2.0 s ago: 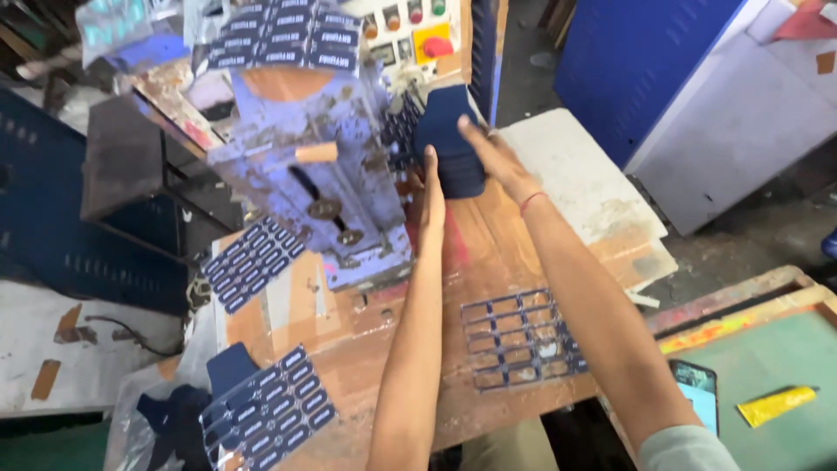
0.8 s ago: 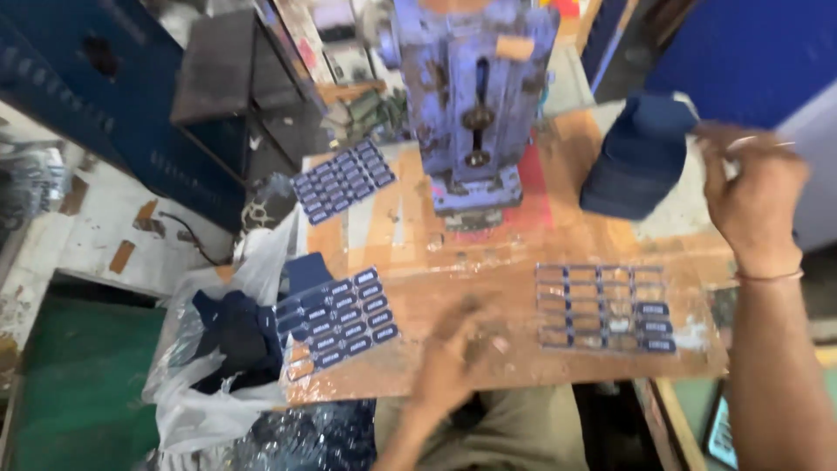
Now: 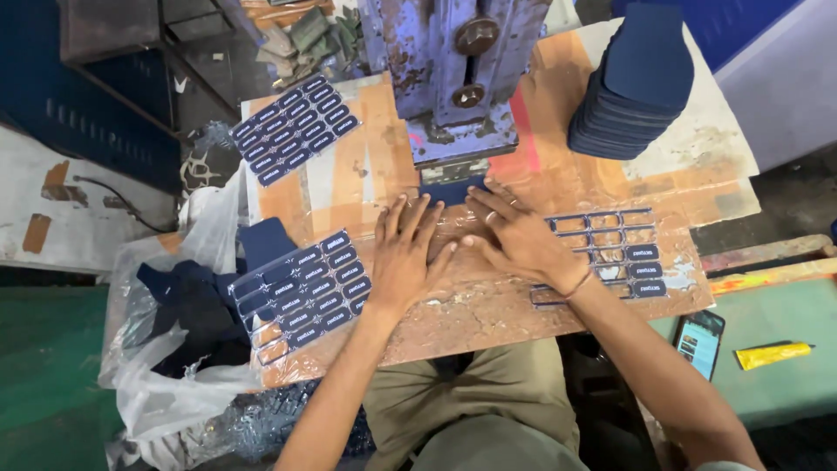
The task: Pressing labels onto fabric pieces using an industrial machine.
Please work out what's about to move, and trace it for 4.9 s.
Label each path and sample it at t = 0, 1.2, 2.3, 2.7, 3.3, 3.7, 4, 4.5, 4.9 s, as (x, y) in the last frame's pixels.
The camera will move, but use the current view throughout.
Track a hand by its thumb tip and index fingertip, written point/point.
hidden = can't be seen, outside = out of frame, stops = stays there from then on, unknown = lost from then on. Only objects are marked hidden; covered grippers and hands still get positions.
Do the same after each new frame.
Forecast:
nearly empty label sheet: (596, 258) (412, 220) (408, 209) (401, 203) (401, 203) (401, 203) (401, 203) (422, 194) (431, 214)
mostly full label sheet: (301, 297) (301, 297) (301, 297) (301, 297) (444, 330) (442, 301) (516, 347) (587, 263) (611, 258)
navy fabric piece: (273, 254) (273, 254) (273, 254) (273, 254) (385, 292) (428, 271) (415, 255) hidden hidden
navy fabric piece: (451, 191) (453, 191) (452, 193) (452, 193) (452, 193) (452, 193) (452, 193) (452, 193) (479, 202)
left hand: (452, 246)/(437, 204) (459, 255)/(440, 215) (433, 225)/(429, 219) (418, 262)/(403, 230) (408, 326)/(371, 291) (427, 241)/(429, 250) (463, 281)/(454, 260) (432, 243)/(385, 190) (444, 244)/(453, 202)
right hand: (467, 242)/(472, 201) (469, 212)/(465, 206) (471, 216)/(472, 197) (486, 232)/(485, 215) (460, 323)/(458, 280) (488, 279)/(467, 260) (542, 314)/(546, 306) (635, 238)/(645, 228) (664, 161)/(706, 122)

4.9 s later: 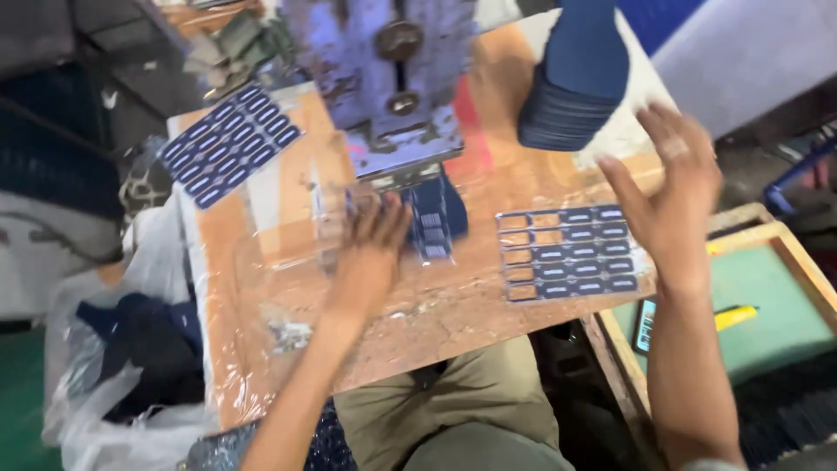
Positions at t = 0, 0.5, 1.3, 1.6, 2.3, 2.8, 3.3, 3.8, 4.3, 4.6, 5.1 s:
nearly empty label sheet: (386, 225) (240, 303) (253, 318) (253, 318) (253, 318) (253, 318) (253, 318) (253, 318) (259, 328) (345, 339) (444, 382)
mostly full label sheet: (570, 253) (570, 253) (570, 253) (570, 253) (627, 260) (416, 202) (422, 190) (424, 190) (419, 196) stops
navy fabric piece: (432, 212) (267, 266) (267, 267) (267, 267) (267, 267) (267, 267) (267, 267) (267, 267) (280, 282) (370, 283) (380, 288)
navy fabric piece: hidden (593, 48) (403, 200) (403, 201) (406, 200) (409, 210) stops
left hand: (402, 256)/(407, 212) (260, 334)/(238, 292) (412, 261)/(391, 214) (418, 258)/(389, 213) (418, 261)/(393, 216) (415, 262)/(388, 220) (391, 235)/(386, 216) (394, 238)/(388, 219) (294, 290)/(268, 271) (378, 292)/(367, 282) (404, 285)/(396, 274)
right hand: (606, 160)/(641, 121) (638, 106)/(647, 84) (440, 232)/(432, 212) (433, 232)/(426, 214) (675, 259)/(674, 260) (473, 198)/(471, 168) (478, 186)/(479, 165) (478, 188)/(477, 165) (500, 268)/(499, 253) (391, 309)/(386, 278) (464, 355)/(462, 349)

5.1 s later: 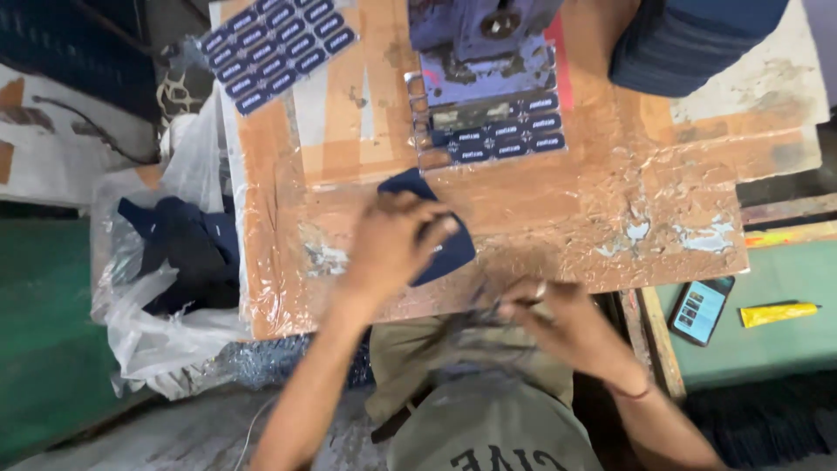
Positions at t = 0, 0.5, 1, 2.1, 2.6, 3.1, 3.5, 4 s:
nearly empty label sheet: (487, 338) (610, 145) (658, 197) stops
mostly full label sheet: (487, 124) (487, 124) (489, 127) (319, 200) (300, 228) stops
navy fabric piece: (471, 141) (471, 141) (480, 138) (280, 163) (269, 193) stops
navy fabric piece: hidden hidden hidden (512, 184) (456, 230) (169, 247) hidden hidden
navy fabric piece: hidden hidden hidden hidden outside (581, 81) (498, 164) (469, 130)
left hand: (455, 230)/(445, 217) (278, 219)/(256, 191) (477, 125)/(429, 73) (375, 215)/(308, 169) (439, 244)/(419, 232) (189, 258)/(166, 259) (378, 211)/(335, 168) (464, 194)/(450, 147)
right hand: (508, 312)/(508, 306) (657, 183)/(669, 161) (722, 198)/(755, 188) (624, 226)/(627, 209) (702, 29)/outside (686, 135)/(687, 118) (501, 261)/(516, 202) (480, 195)/(485, 150)

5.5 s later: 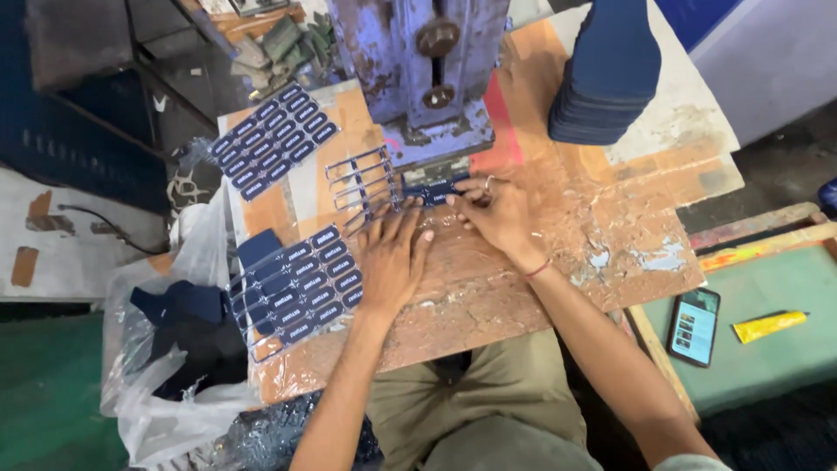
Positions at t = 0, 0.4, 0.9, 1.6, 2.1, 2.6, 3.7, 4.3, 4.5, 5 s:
nearly empty label sheet: (388, 191) (387, 188) (385, 188) (383, 186) (383, 186) (383, 186) (388, 192) (280, 278) (281, 273) (288, 288)
mostly full label sheet: (296, 292) (296, 292) (296, 292) (296, 292) (362, 321) (425, 295) (591, 228) stops
navy fabric piece: (267, 263) (267, 263) (267, 263) (267, 263) (308, 310) (419, 275) hidden hidden hidden hidden
navy fabric piece: (437, 191) (437, 191) (437, 191) (437, 191) (437, 191) (437, 191) (439, 184) (311, 260) stops
navy fabric piece: hidden hidden hidden hidden hidden hidden hidden (617, 50) (550, 163) (431, 188)
left hand: (428, 234)/(415, 203) (431, 233)/(417, 202) (433, 233)/(415, 202) (388, 263)/(360, 219) (351, 337)/(325, 313) (411, 245)/(412, 255) (420, 210)/(409, 178) (293, 326)/(289, 278) (304, 329)/(288, 279) (435, 239)/(413, 197)
right hand: (451, 198)/(456, 188) (448, 198)/(454, 190) (448, 198)/(453, 188) (484, 234)/(483, 215) (465, 326)/(464, 261) (472, 288)/(460, 279) (649, 196)/(677, 166) (644, 83)/(654, 70) (583, 232)/(571, 215) (466, 218)/(463, 195)

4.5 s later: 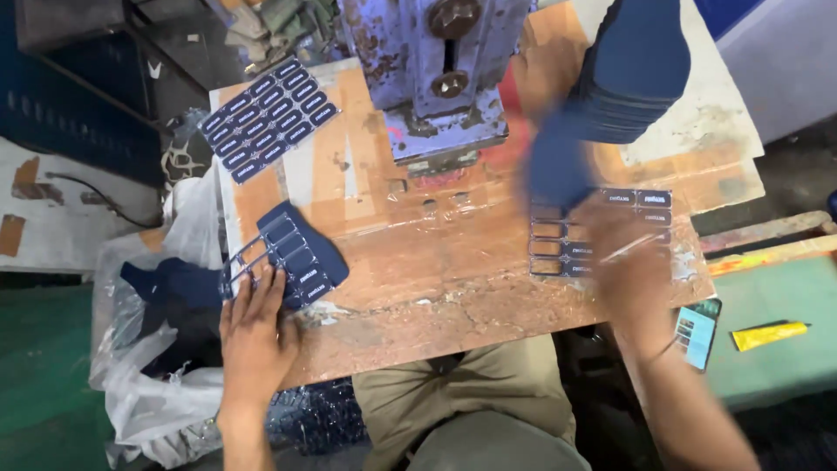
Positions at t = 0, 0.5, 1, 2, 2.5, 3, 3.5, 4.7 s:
nearly empty label sheet: (272, 268) (278, 286) (278, 286) (278, 286) (278, 286) (278, 286) (272, 285) (532, 261)
mostly full label sheet: (602, 233) (602, 233) (602, 233) (454, 169) (451, 163) stops
navy fabric piece: (303, 249) (300, 252) (300, 252) (300, 252) (300, 252) (300, 252) (312, 263) (408, 256)
navy fabric piece: (560, 164) (430, 185) (443, 181) (436, 185) stops
left hand: (295, 326)/(279, 274) (434, 237)/(412, 192) (444, 238)/(426, 196) (443, 249)/(419, 204) (444, 248)/(419, 202) (441, 244)/(415, 196) (324, 240)/(299, 207) (459, 286)/(452, 262)
right hand: (590, 237)/(578, 219) (467, 217)/(465, 192) (488, 252)/(505, 233) (511, 169)/(510, 147) (506, 160)/(506, 142) (505, 162)/(506, 143) (540, 222)/(540, 199) (594, 233)/(592, 232)

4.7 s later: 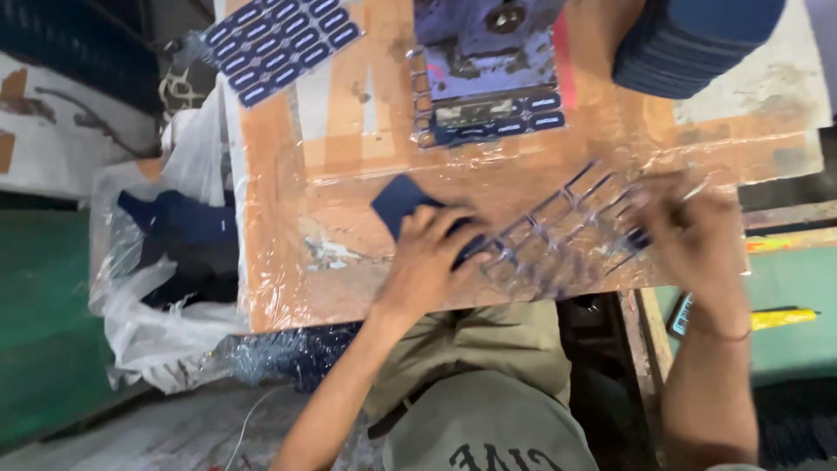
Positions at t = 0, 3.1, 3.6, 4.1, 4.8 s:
nearly empty label sheet: (562, 235) (602, 208) (598, 195) (600, 207) (627, 226)
mostly full label sheet: (489, 107) hidden hidden (337, 201) (373, 207)
navy fabric piece: (468, 131) hidden hidden (294, 195) (334, 201)
right hand: (635, 211)/(632, 209) (649, 204)/(658, 192) (639, 204)/(645, 191) (676, 170)/(713, 142) (752, 60)/(755, 52)

